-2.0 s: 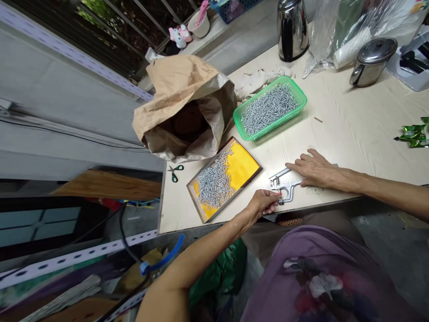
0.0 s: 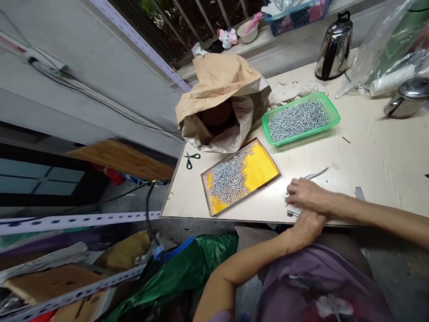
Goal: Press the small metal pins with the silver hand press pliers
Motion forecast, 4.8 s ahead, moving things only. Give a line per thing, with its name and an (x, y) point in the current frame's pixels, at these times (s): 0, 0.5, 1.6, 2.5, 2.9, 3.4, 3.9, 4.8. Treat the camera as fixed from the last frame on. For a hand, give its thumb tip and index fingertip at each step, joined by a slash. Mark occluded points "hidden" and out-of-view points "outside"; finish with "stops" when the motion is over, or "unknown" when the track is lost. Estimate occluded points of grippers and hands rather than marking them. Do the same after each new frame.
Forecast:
silver hand press pliers: (300, 197) (299, 199) (299, 199) (300, 197) (302, 197) (303, 197) (318, 196) (302, 194)
small metal pin: hidden hidden (260, 171) (290, 206) (290, 206) (290, 205) hidden hidden
left hand: (328, 218)/(335, 214) (254, 175)/(259, 173) (266, 172)/(262, 172) (292, 207)/(288, 212) (292, 208)/(289, 211) (291, 207)/(287, 211) (321, 207)/(323, 188) (320, 208)/(326, 199)
right hand: (294, 197)/(295, 200) (277, 184)/(278, 189) (268, 162)/(269, 166) (325, 208)/(316, 210) (316, 208)/(310, 176) (318, 204)/(310, 180) (323, 206)/(319, 186) (322, 200)/(319, 182)

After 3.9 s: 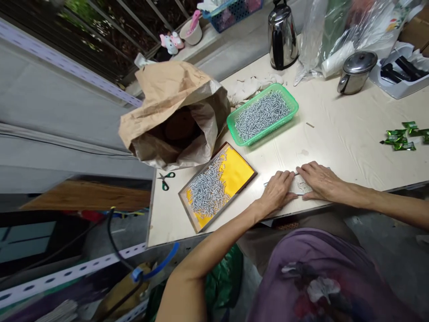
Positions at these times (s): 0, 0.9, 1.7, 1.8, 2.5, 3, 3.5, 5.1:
silver hand press pliers: (294, 184) (280, 186) (274, 190) (274, 190) (274, 191) (278, 191) (277, 190) (290, 185)
left hand: (299, 194)/(298, 176) (298, 196)/(302, 185) (239, 194)/(243, 191) (222, 176)/(225, 176) (218, 165)/(223, 167) (274, 198)/(269, 203) (273, 200)/(270, 206) (294, 195)/(292, 177)
right hand: (301, 193)/(293, 174) (298, 187)/(293, 171) (260, 197)/(265, 204) (255, 193)/(259, 199) (282, 192)/(280, 194) (302, 200)/(292, 198) (300, 198)/(293, 202) (295, 193)/(289, 177)

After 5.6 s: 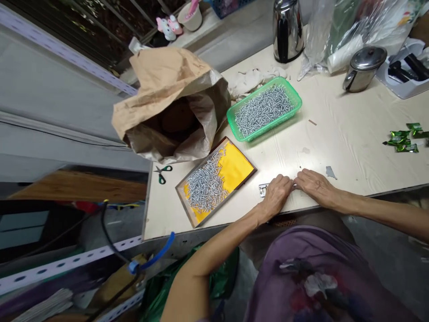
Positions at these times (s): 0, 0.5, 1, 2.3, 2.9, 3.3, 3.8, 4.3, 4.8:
silver hand press pliers: (282, 188) (275, 189) (273, 189) (275, 191) (274, 193) (275, 192) (276, 192) (277, 191) (287, 188)
left hand: (294, 186)/(291, 186) (300, 205)/(305, 196) (243, 196)/(249, 191) (268, 202)/(264, 206) (266, 204)/(260, 210) unknown
right hand: (297, 181)/(297, 186) (290, 163)/(291, 166) (259, 202)/(262, 206) (296, 198)/(293, 204) (298, 200)/(292, 205) unknown

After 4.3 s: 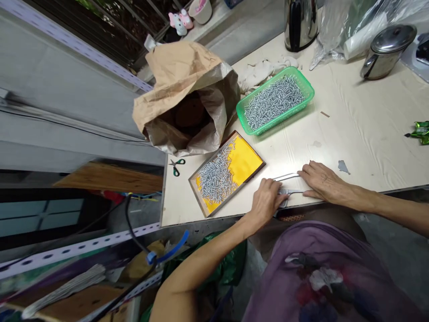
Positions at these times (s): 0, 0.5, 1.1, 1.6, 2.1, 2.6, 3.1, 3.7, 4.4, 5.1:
silver hand press pliers: (287, 185) (298, 182) (289, 178) (280, 186) (278, 187) (278, 187) (284, 184) (284, 184) (285, 185) (298, 182)
left hand: (286, 192)/(282, 185) (303, 190)/(303, 177) (305, 182)/(303, 173) (318, 199)/(318, 185) (231, 178)/(233, 179) (229, 176)/(234, 178) (277, 193)/(274, 196) (280, 196)/(276, 201) (280, 199)/(277, 202) (301, 192)/(300, 171)
right hand: (303, 188)/(301, 179) (307, 186)/(305, 178) (307, 179)/(303, 168) (286, 164)/(283, 171) (254, 180)/(263, 177) (270, 156)/(267, 155) (298, 189)/(296, 186) (300, 187)/(297, 190) (301, 186)/(290, 165) (309, 190)/(301, 174)

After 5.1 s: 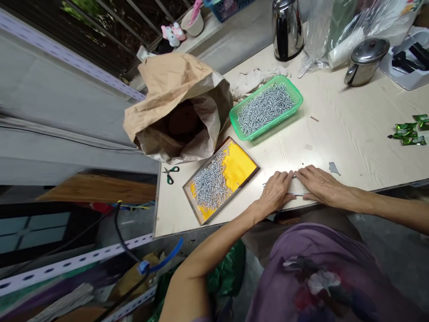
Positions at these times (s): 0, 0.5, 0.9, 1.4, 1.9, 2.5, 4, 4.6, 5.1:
silver hand press pliers: (291, 184) (284, 186) (277, 188) (272, 188) (272, 188) (277, 187) (278, 189) (278, 191) (289, 188)
left hand: (295, 195)/(293, 174) (298, 185)/(293, 183) (304, 203)/(310, 191) (275, 213)/(282, 213) (236, 184)/(237, 186) (264, 196)/(264, 199) (269, 205)/(269, 207) (268, 202)/(267, 206) (294, 196)/(297, 180)
right hand: (302, 192)/(294, 177) (300, 180)/(298, 183) (295, 163)/(298, 167) (264, 199)/(269, 203) (239, 135)/(237, 141) (293, 193)/(293, 192) (290, 163)/(289, 168) (295, 192)/(285, 176) (298, 194)/(293, 179)

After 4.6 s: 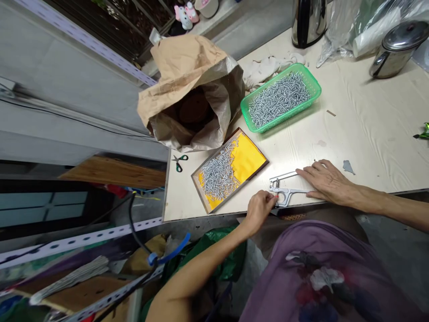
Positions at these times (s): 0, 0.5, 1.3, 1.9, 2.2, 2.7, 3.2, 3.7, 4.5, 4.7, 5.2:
silver hand press pliers: (288, 186) (299, 184) (283, 180) (277, 183) (277, 183) (277, 183) (284, 181) (285, 181) (285, 184) (285, 185) (296, 181)
small metal pin: hidden hidden hidden hidden hidden (238, 164) (256, 176) (276, 191) (277, 196) (277, 197) hidden
left hand: (275, 197)/(274, 200) (303, 192)/(306, 177) (315, 197)/(320, 187) (284, 203)/(284, 205) (230, 160)/(231, 162) (237, 163)/(241, 166) (263, 191)/(267, 193) (279, 190)/(273, 196) (280, 198)/(276, 201) (278, 199)/(275, 203) (301, 190)/(300, 170)
right hand: (304, 189)/(295, 172) (308, 191)/(303, 175) (304, 155)/(306, 158) (260, 188)/(265, 192) (249, 121)/(245, 119) (292, 173)/(289, 176) (302, 188)/(300, 189) (308, 185)/(304, 192) (297, 189)/(288, 162) (298, 184)/(288, 168) (306, 187)/(300, 172)

